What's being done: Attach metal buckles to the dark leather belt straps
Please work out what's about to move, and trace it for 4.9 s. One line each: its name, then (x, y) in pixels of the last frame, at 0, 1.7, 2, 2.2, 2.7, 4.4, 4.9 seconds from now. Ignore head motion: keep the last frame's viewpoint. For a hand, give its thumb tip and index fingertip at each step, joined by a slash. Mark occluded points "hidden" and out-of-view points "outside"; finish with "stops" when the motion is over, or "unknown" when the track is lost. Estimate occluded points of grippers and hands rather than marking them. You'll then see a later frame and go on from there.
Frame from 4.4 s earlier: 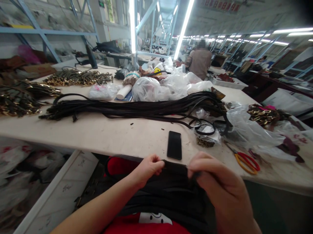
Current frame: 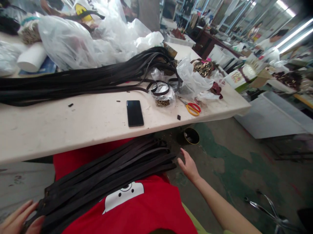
dark leather strap: hidden hidden hidden (58, 96) (78, 90) (198, 115) (85, 128)
bundle of dark leather straps: hidden (119, 166) hidden hidden hidden (113, 172) (113, 172)

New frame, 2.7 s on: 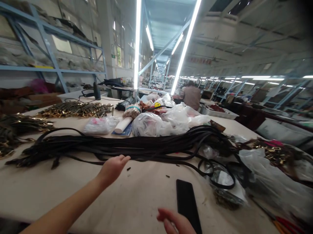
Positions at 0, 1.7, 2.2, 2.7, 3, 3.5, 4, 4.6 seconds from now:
dark leather strap: (147, 160) outside outside outside outside outside outside outside
right hand: (157, 215)/(152, 205) outside outside/(207, 232) (236, 207)/(232, 206) outside outside outside outside

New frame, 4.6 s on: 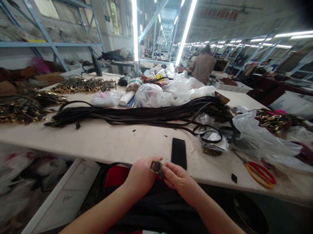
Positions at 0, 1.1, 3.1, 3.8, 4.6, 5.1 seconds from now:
red and yellow scissors: (256, 172) (256, 172) (256, 172) hidden hidden (178, 176)
dark leather strap: (157, 168) (165, 184) (125, 180) (136, 170) (153, 156) (147, 160)
small metal buckle: (162, 170) (163, 178) hidden hidden hidden hidden
left hand: (158, 165)/(162, 159) (166, 182)/(161, 181) unknown
right hand: (162, 166)/(164, 177) (174, 191)/(168, 195) (224, 208)/(216, 201) unknown

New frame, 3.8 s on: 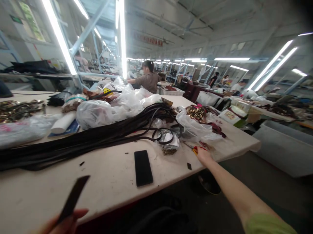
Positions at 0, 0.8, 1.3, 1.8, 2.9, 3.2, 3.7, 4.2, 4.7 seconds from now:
red and yellow scissors: hidden hidden (133, 218) (116, 230) (127, 211) (125, 200) (132, 186) (126, 205) (125, 202)
dark leather strap: (85, 233) (103, 200) (85, 218) (89, 215) (100, 201) (105, 190) (104, 187) (102, 194) (102, 191)

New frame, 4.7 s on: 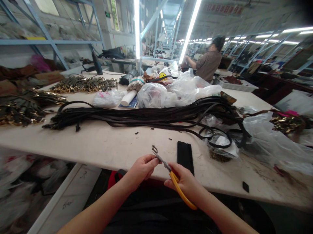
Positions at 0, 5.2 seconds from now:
red and yellow scissors: (174, 178) (263, 179)
right hand: (164, 182)/(164, 167) (259, 148)/(259, 146)

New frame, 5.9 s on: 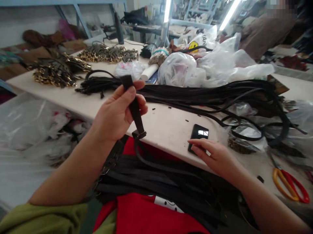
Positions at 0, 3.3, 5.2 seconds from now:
left hand: (135, 92)/(144, 88) (129, 86)/(131, 87) unknown
right hand: (193, 149)/(187, 144) (145, 110)/(145, 114) unknown

